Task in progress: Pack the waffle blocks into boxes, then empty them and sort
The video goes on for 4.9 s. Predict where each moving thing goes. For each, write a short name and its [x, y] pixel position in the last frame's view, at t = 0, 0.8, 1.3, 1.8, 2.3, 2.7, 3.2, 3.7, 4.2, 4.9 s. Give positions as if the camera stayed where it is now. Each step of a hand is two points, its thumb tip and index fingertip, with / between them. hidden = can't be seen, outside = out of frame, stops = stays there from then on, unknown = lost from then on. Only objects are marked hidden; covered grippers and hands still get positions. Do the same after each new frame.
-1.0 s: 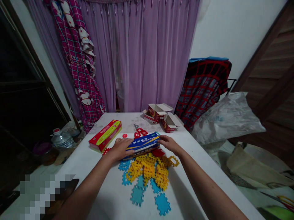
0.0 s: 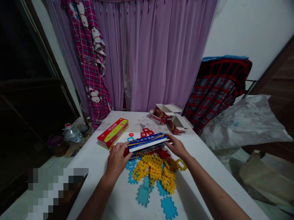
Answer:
blue cardboard box: [147, 146] [146, 145] [145, 146] [143, 145] [142, 144] [143, 144] [148, 139] [151, 131] [149, 130] [140, 117]
left hand: [130, 152]/[129, 142] [133, 144]/[132, 138] [132, 144]/[130, 139] [121, 142]/[126, 137] [121, 144]/[125, 138] [125, 139]/[127, 139] [129, 143]/[130, 135] [132, 141]/[131, 131] [132, 130]/[131, 125] [132, 120]/[130, 122]
right hand: [165, 143]/[163, 134] [158, 127]/[159, 127] [159, 136]/[159, 132] [163, 137]/[158, 130] [160, 136]/[156, 131] [160, 134]/[156, 134] [168, 141]/[165, 134] [171, 137]/[168, 130] [167, 132]/[165, 127] [174, 144]/[173, 142]

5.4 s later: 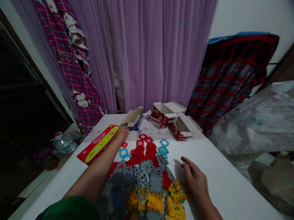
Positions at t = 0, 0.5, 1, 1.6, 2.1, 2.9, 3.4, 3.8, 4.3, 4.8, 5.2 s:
red and yellow cardboard box: [99, 144] [103, 142] [106, 141] [143, 173] [139, 170] [141, 172] [138, 172] [137, 173] [141, 174] [138, 175] [138, 177]
left hand: [127, 130]/[127, 131] [102, 150]/[96, 142] [104, 151]/[99, 142] [127, 183]/[131, 165] [127, 181]/[132, 167] [124, 179]/[132, 165] [125, 179]/[132, 166] [123, 176]/[131, 168] [123, 175]/[129, 166] [105, 183]/[108, 171] [104, 184]/[107, 171]
right hand: [183, 164]/[180, 159] [182, 169]/[179, 163] [191, 178]/[188, 169] [168, 175]/[166, 156] [163, 176]/[157, 154] [167, 172]/[154, 156] [168, 178]/[156, 159] [170, 175]/[156, 161] [171, 175]/[166, 156] [176, 181]/[171, 167] [178, 180]/[172, 168]

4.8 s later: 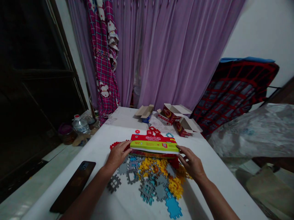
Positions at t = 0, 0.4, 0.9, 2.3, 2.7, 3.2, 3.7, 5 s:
red and yellow cardboard box: [154, 147] [155, 147] [154, 148] [153, 146] [153, 148] [152, 143] [155, 136] [156, 122]
left hand: [130, 149]/[131, 142] [130, 148]/[132, 141] [133, 137]/[132, 140] [133, 134]/[134, 131] [135, 140]/[134, 139] [134, 138]/[131, 141] [134, 134]/[135, 127] [136, 122]/[136, 120]
right hand: [179, 154]/[176, 147] [181, 153]/[177, 148] [177, 142]/[176, 143] [175, 137]/[174, 134] [171, 140]/[170, 139] [173, 137]/[171, 139] [177, 140]/[177, 135] [179, 123]/[179, 119]

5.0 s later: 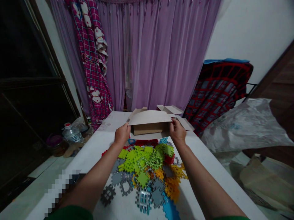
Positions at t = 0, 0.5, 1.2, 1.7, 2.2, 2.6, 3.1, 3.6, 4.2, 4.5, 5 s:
red and yellow cardboard box: [150, 125] [120, 127] [118, 119] stops
pile of colorful waffle blocks: [146, 170] [146, 170] [146, 170] [144, 164] [145, 164] [146, 161] [144, 163] [143, 157] [147, 162] [146, 154] [143, 154]
left hand: [129, 126]/[129, 125] [103, 125]/[102, 129] [118, 128]/[117, 129] [142, 173]/[139, 156] [125, 172]/[123, 160] [136, 177]/[128, 159] [133, 167]/[132, 161] [130, 153]/[126, 145] outside/[141, 174] [140, 177]/[140, 157] [131, 134]/[130, 130]
right hand: [171, 124]/[171, 120] [156, 127]/[155, 123] [182, 155]/[179, 155] [147, 160]/[148, 145] [160, 179]/[162, 164] [151, 161]/[156, 150] [144, 136]/[144, 135] [139, 135]/[143, 130] [167, 217]/[161, 178] [154, 186]/[153, 163] [155, 131]/[156, 128]

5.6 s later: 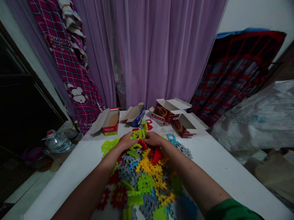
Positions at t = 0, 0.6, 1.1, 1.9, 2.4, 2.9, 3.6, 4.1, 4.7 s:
pile of colorful waffle blocks: [143, 169] [144, 177] [142, 186] [139, 177] [139, 171] [138, 172] [132, 164] stops
left hand: [138, 140]/[137, 133] [138, 204]/[127, 167] outside/[150, 219] outside/[117, 196] [130, 217]/[128, 195] [130, 218]/[131, 197] [123, 197]/[123, 182] [122, 196]/[122, 181] [123, 196]/[125, 181]
right hand: [142, 141]/[141, 140] [160, 191]/[163, 165] [182, 205]/[178, 178] outside [182, 210]/[183, 195] [190, 190]/[188, 178] [181, 155]/[181, 149] [157, 144]/[158, 134] [144, 157]/[141, 153]

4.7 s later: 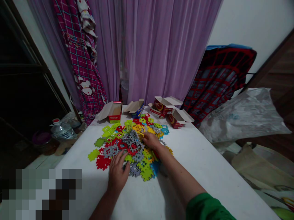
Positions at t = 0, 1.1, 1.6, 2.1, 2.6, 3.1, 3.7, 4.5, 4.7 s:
pile of colorful waffle blocks: [131, 145] [136, 145] [138, 144] [137, 140] stops
lime green waffle block: hidden hidden hidden [149, 150] [142, 151] [177, 152] [173, 154] [177, 151] [178, 152]
left hand: [126, 161]/[128, 153] [112, 134]/[110, 133] [130, 177]/[124, 151] [128, 161]/[130, 151] [140, 171]/[140, 158] [138, 170]/[139, 158] [138, 169]/[138, 157] [138, 168]/[138, 157] [140, 170]/[143, 158]
right hand: [142, 139]/[140, 136] [161, 146]/[162, 142] [150, 186]/[150, 159] [159, 154]/[157, 149] [147, 154]/[146, 151] [180, 159]/[178, 156] [174, 160]/[178, 155] [178, 155]/[184, 151] [169, 156]/[170, 154]

